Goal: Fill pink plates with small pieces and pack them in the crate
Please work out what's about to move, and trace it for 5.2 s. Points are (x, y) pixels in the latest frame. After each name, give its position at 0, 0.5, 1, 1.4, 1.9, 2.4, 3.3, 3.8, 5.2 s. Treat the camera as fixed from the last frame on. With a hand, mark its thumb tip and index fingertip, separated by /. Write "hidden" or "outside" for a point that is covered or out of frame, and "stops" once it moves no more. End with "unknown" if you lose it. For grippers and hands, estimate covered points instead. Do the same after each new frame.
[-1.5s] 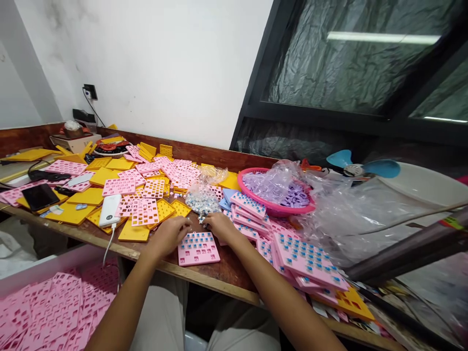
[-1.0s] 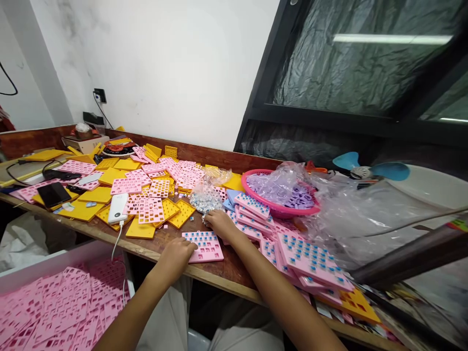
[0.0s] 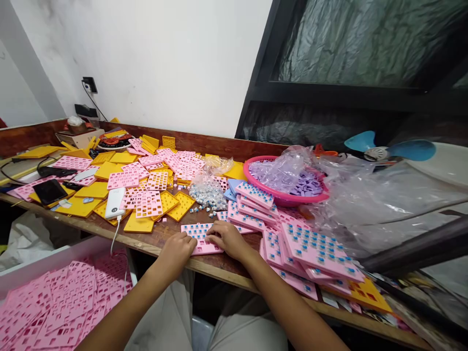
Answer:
right hand: (206, 238)/(208, 238) (206, 238)/(208, 238) (203, 211)/(202, 212) (192, 211)/(196, 210) (199, 237)/(199, 235) (202, 242)/(200, 242) (205, 252)/(200, 241) (209, 215)/(206, 218) (219, 230)/(214, 224)

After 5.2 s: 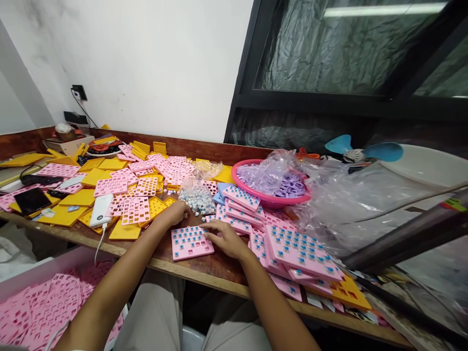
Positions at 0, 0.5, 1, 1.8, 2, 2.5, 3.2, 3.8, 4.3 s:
pink plate filled with blue pieces: (192, 243) (190, 240) (191, 240) (189, 238) (188, 239) (189, 240) (187, 239) (190, 233) (189, 234)
left hand: (186, 215)/(191, 217) (189, 249)/(191, 246) (192, 252)/(194, 251) (189, 250)/(191, 250) (187, 249)/(190, 252) (192, 251)/(190, 251) (189, 247)/(191, 249) (183, 244)/(186, 245) (188, 235)/(187, 235)
right hand: (205, 233)/(200, 228) (194, 246)/(199, 241) (200, 244)/(196, 244) (199, 254)/(197, 249) (198, 256)/(200, 251) (201, 238)/(200, 237) (201, 221)/(198, 216) (206, 242)/(207, 242) (200, 239)/(205, 236)

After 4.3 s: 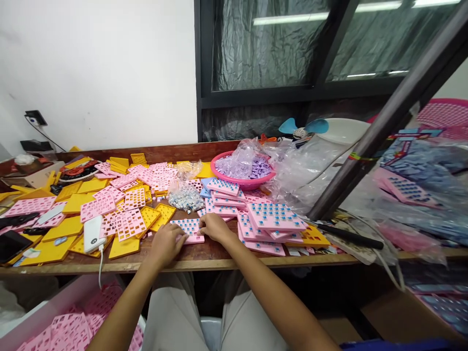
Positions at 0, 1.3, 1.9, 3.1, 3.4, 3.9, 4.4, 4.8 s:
left hand: (185, 232)/(185, 233) (196, 231)/(196, 232) (199, 230)/(196, 232) (196, 247)/(192, 222) (201, 247)/(198, 219) (192, 244)/(196, 229) (192, 244)/(188, 222) (192, 244)/(187, 222)
right hand: (198, 233)/(201, 230) (199, 220)/(201, 226) (195, 209)/(195, 203) (198, 239)/(197, 236) stops

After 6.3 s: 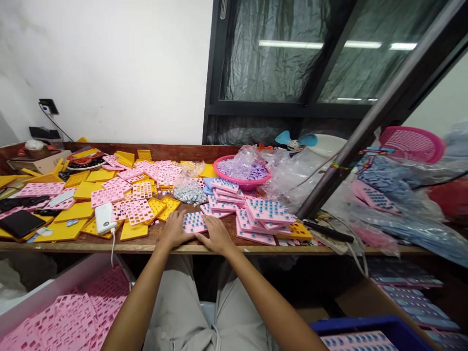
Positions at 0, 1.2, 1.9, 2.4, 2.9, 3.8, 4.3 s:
pink plate filled with blue pieces: (192, 222) (193, 223) (224, 191) (244, 203) (243, 201) (243, 198) (254, 194)
pink plate with empty square holes: hidden hidden hidden hidden hidden (314, 188) (309, 214)
left hand: (196, 233)/(188, 211) (197, 234)/(193, 214) (238, 204)/(228, 183) (258, 210)/(253, 192) (258, 214)/(251, 191) (260, 217)/(261, 199) (271, 206)/(269, 195)
right hand: (197, 234)/(200, 217) (217, 232)/(217, 220) (274, 218)/(279, 207) (283, 200)/(275, 193) unknown

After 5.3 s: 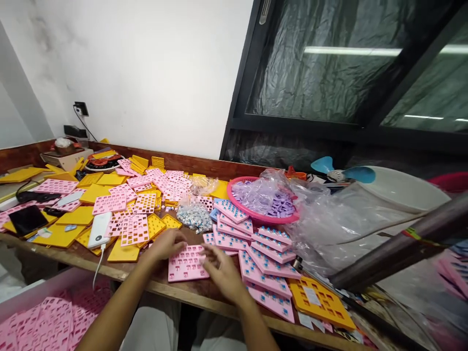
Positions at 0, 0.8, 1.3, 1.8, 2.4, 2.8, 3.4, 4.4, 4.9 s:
left hand: (185, 238)/(186, 239) (184, 213)/(189, 207) (181, 224)/(185, 222) (185, 228)/(188, 226) (184, 223)/(189, 221) (172, 253)/(173, 249) (176, 248)/(180, 246) (174, 251)/(180, 251) (178, 236)/(182, 234)
right hand: (202, 257)/(200, 245) (197, 227)/(194, 214) (194, 231)/(195, 228) (192, 229)/(189, 227) (190, 242)/(184, 240) (182, 249)/(176, 243) (180, 248)/(177, 249) (190, 232)/(190, 232) (202, 236)/(198, 232)

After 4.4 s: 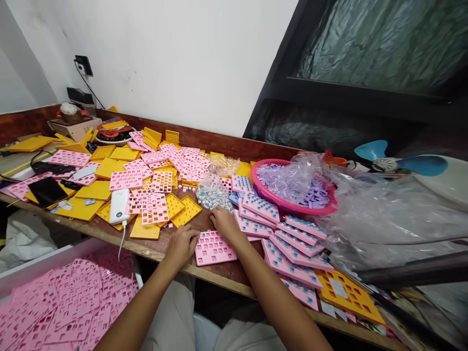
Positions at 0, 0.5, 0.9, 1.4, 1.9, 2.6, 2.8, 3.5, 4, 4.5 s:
left hand: (198, 236)/(203, 236) (202, 222)/(206, 220) (220, 224)/(223, 225) (202, 242)/(200, 244) (200, 239)/(197, 241) (197, 238)/(195, 238) (197, 240)/(196, 241) (193, 219)/(191, 220) (191, 189)/(191, 190) (193, 189)/(192, 187)
right hand: (212, 217)/(211, 217) (229, 225)/(224, 220) (230, 233)/(226, 227) (213, 236)/(209, 236) (212, 237)/(208, 235) (210, 238)/(206, 238) (214, 230)/(211, 230) (219, 223)/(219, 224) (216, 232)/(214, 231) (215, 237)/(211, 236)

